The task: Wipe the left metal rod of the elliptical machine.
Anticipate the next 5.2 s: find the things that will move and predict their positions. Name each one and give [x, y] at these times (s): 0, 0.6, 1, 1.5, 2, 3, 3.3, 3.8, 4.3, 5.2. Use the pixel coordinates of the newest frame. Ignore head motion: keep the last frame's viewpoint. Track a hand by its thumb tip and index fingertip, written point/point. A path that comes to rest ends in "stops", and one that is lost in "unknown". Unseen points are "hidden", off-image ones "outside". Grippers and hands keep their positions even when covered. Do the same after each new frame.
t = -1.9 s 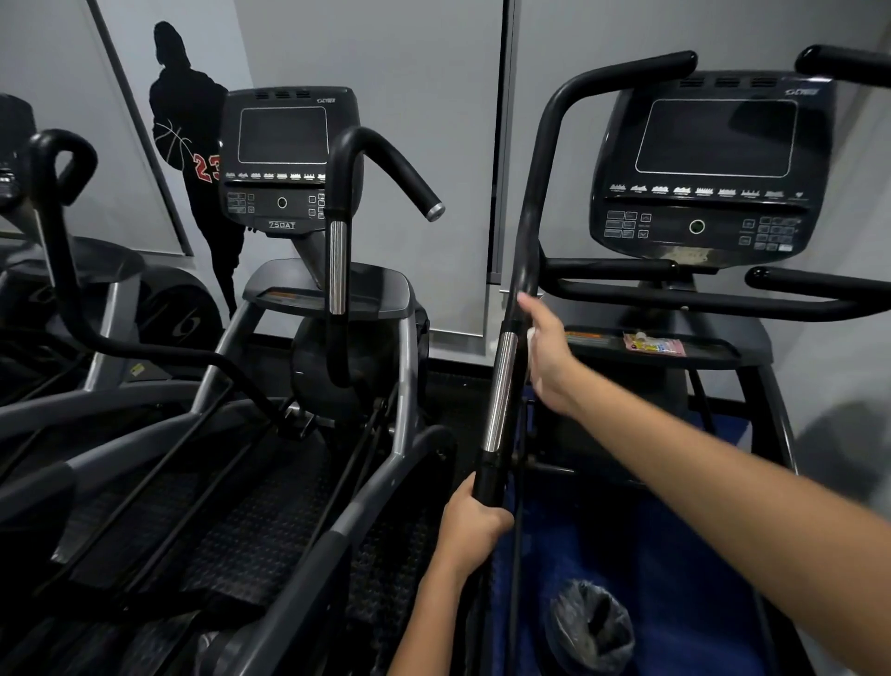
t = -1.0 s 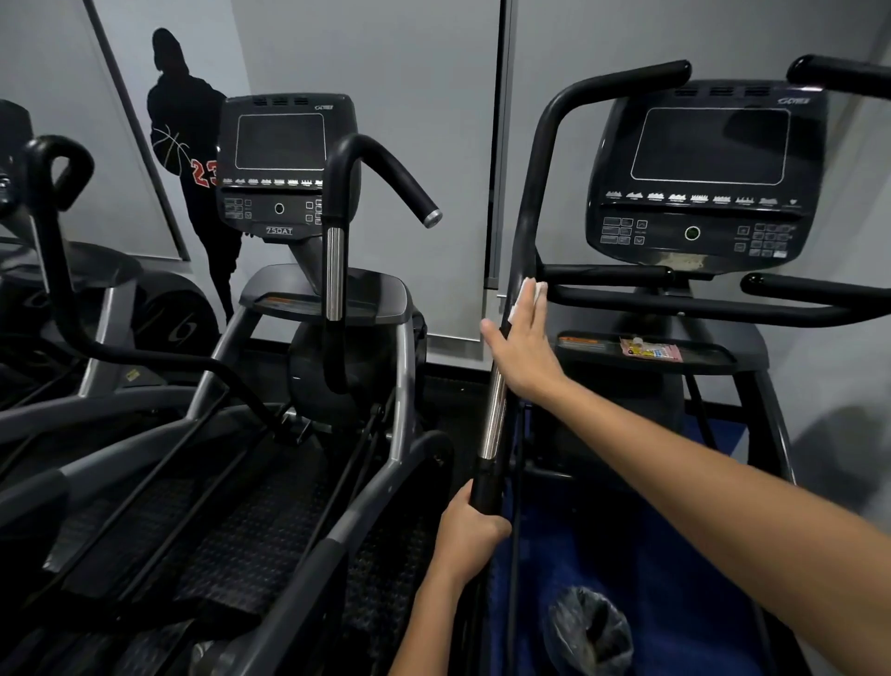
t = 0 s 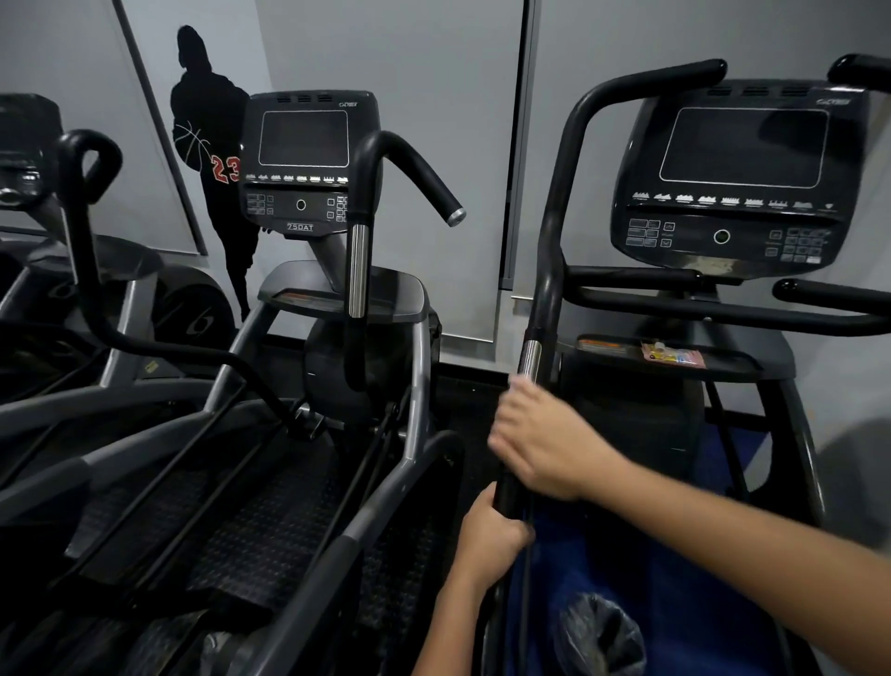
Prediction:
white cleaning wipe: hidden hidden hidden [500, 387] [528, 377] [517, 454] [524, 456] [536, 459] [490, 519] [486, 569]
left hand: [529, 536]/[530, 509] [525, 542]/[523, 517] [526, 542]/[522, 520] [528, 539]/[526, 515] [536, 525]/[537, 502] [529, 540]/[522, 506] [528, 571]/[503, 513] [525, 625]/[505, 607] [525, 665]/[524, 668] outside
right hand: [491, 436]/[510, 442] [489, 385]/[522, 390] [504, 333]/[536, 338] [504, 422]/[492, 413] [509, 394]/[544, 361] [518, 427]/[504, 449] [532, 322]/[507, 356] [509, 451]/[505, 460] [494, 562]/[481, 510] [489, 569]/[480, 565]

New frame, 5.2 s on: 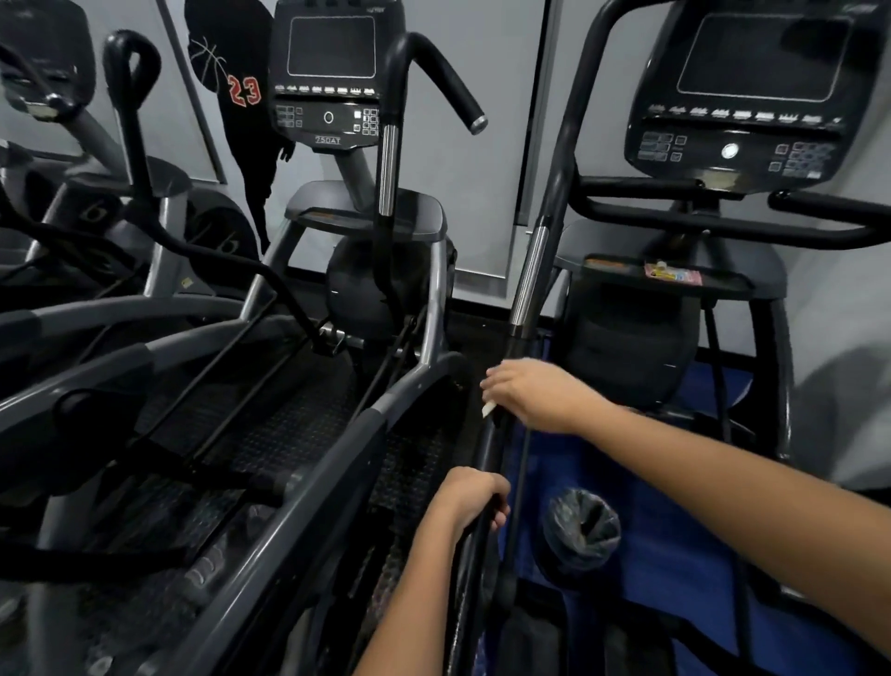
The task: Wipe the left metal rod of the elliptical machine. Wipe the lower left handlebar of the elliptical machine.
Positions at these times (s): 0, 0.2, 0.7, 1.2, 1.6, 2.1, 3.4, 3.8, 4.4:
white cleaning wipe: [491, 403] [496, 354] [484, 385] [484, 370] [494, 359] [511, 333] [506, 308] [502, 372] [496, 378]
left hand: [503, 493]/[506, 501] [508, 494]/[505, 494] [479, 380]/[486, 393] [466, 362]/[475, 370] [472, 354]/[474, 358] [518, 478]/[507, 493] [510, 492]/[511, 493] stops
right hand: [494, 401]/[487, 403] [496, 345]/[492, 369] [495, 359]/[478, 375] [504, 380]/[486, 361] [506, 344]/[500, 349] [494, 355]/[494, 347] [504, 327]/[499, 308] [489, 396]/[485, 390] [480, 401]/[472, 398]

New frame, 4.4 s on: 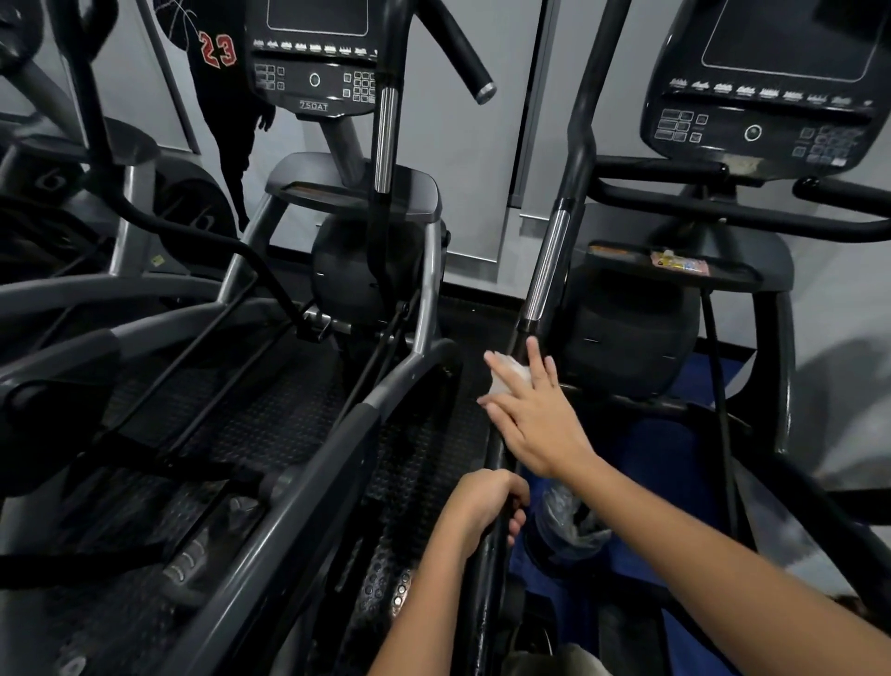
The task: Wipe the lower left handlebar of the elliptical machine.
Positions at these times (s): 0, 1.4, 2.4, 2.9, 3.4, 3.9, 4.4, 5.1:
white cleaning wipe: [508, 378] [532, 375] [519, 376] [509, 431] [492, 393] [490, 404] [489, 415] [461, 513]
left hand: [526, 504]/[525, 506] [521, 493]/[527, 503] [528, 506]/[525, 508] [515, 539]/[526, 557] [523, 586]/[516, 593] [521, 591]/[512, 594] [521, 588]/[514, 595] [464, 548]/[491, 569]
right hand: [492, 404]/[479, 399] [501, 376]/[538, 369] [482, 344]/[522, 364] [468, 439]/[516, 413] [488, 414]/[484, 401] [485, 404]/[487, 388] [492, 435]/[477, 410] [468, 522]/[462, 548]

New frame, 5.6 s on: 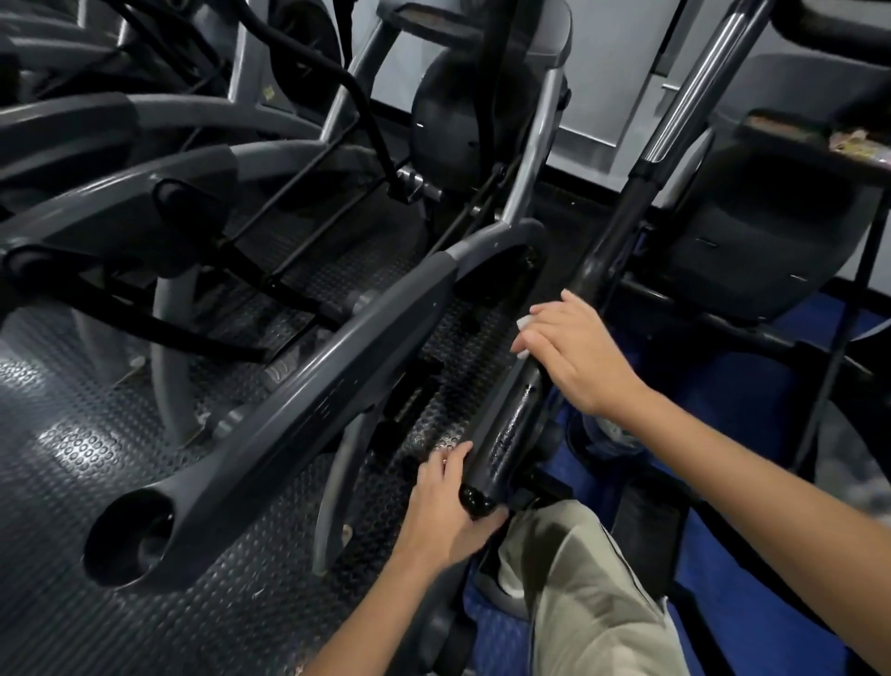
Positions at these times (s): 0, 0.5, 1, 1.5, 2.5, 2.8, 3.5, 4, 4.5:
white cleaning wipe: [526, 333] [556, 272] [525, 362] [504, 374] [552, 292] [510, 359] [557, 321] [603, 274] [594, 276]
left hand: [504, 507]/[475, 452] [497, 518]/[463, 435] [501, 512]/[458, 434] [503, 513]/[461, 435] [501, 522]/[462, 457] [501, 519]/[462, 453] [501, 511]/[463, 448] stops
right hand: [532, 330]/[518, 356] [555, 281]/[550, 314] [527, 344]/[525, 368] [509, 375]/[504, 408] [558, 282]/[544, 288] [516, 359]/[511, 391] [551, 336]/[578, 303] [577, 270]/[555, 285] [584, 233]/[588, 257]

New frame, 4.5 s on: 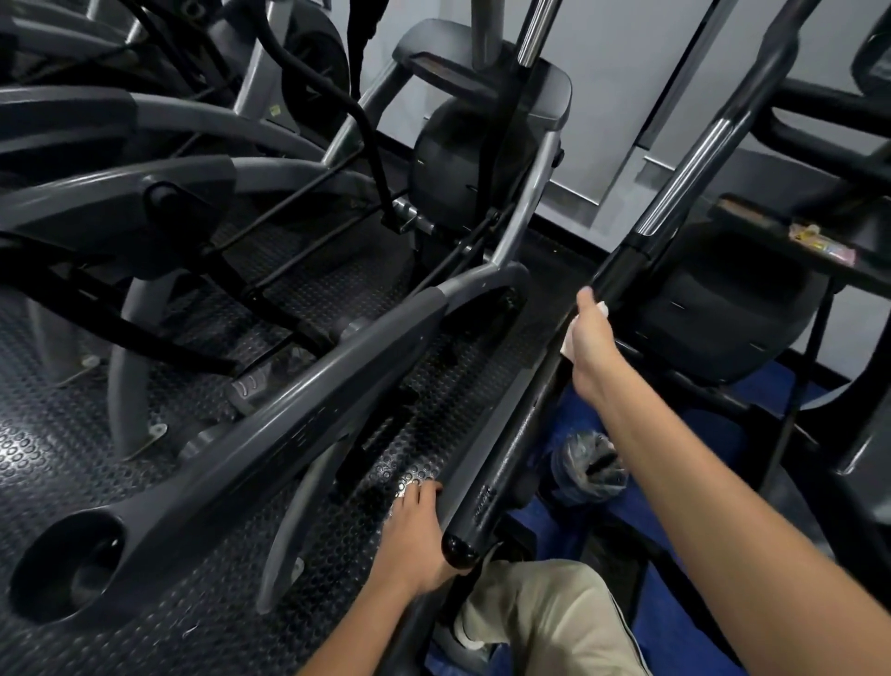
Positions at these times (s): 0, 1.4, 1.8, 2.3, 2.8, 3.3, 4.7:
white cleaning wipe: [582, 332] [557, 388] [585, 326] [563, 362] [566, 378] [569, 342] [552, 387]
left hand: [475, 560]/[443, 486] [466, 542]/[444, 481] [463, 536]/[444, 480] [464, 544]/[443, 479] [463, 545]/[444, 479] [469, 544]/[444, 478] [474, 555]/[441, 484]
right hand: [577, 291]/[576, 313] [544, 337]/[528, 344] [546, 307]/[552, 319] [517, 358]/[521, 364] [554, 331]/[541, 339] [527, 328]/[532, 342] [498, 379]/[508, 388]

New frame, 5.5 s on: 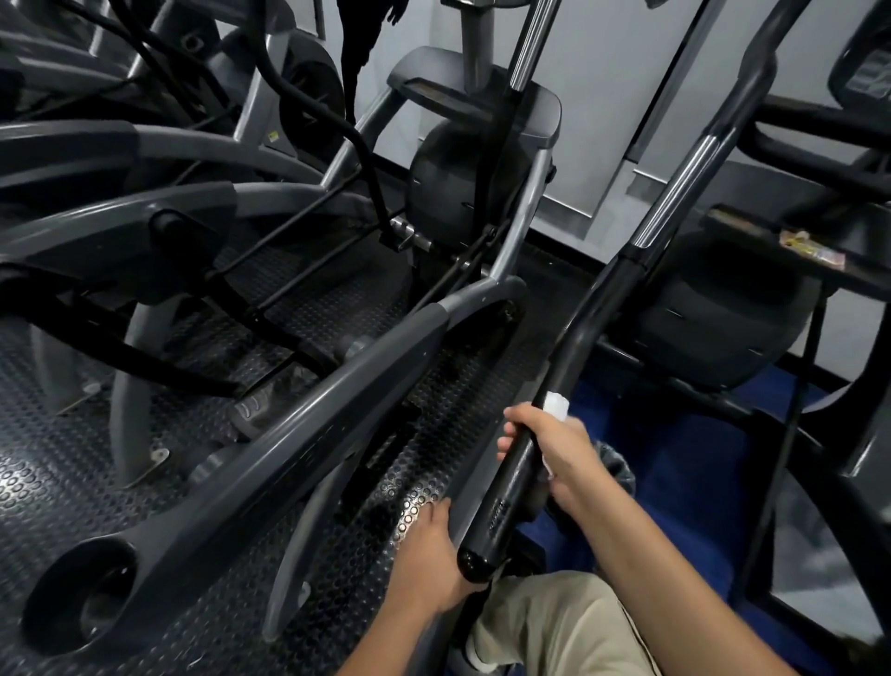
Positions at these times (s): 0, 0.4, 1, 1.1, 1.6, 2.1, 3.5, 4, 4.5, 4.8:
white cleaning wipe: [554, 410] [573, 385] [572, 368] [573, 373] [548, 412] [538, 474] [550, 438] [533, 461] [502, 564] [511, 498]
left hand: [494, 574]/[451, 498] [495, 568]/[452, 483] [473, 551]/[472, 473] [487, 553]/[475, 470] [498, 564]/[470, 473] [495, 565]/[470, 477] [490, 581]/[460, 483] [474, 621]/[450, 509] [463, 630]/[444, 515] [464, 625]/[444, 525]
right hand: [504, 416]/[510, 415] [549, 342]/[542, 352] [532, 354]/[536, 362] [534, 352]/[535, 365] [504, 401]/[511, 414] [532, 412]/[501, 417] [514, 393]/[506, 405] [478, 437]/[486, 444] [497, 466]/[478, 482] [453, 492]/[469, 499]

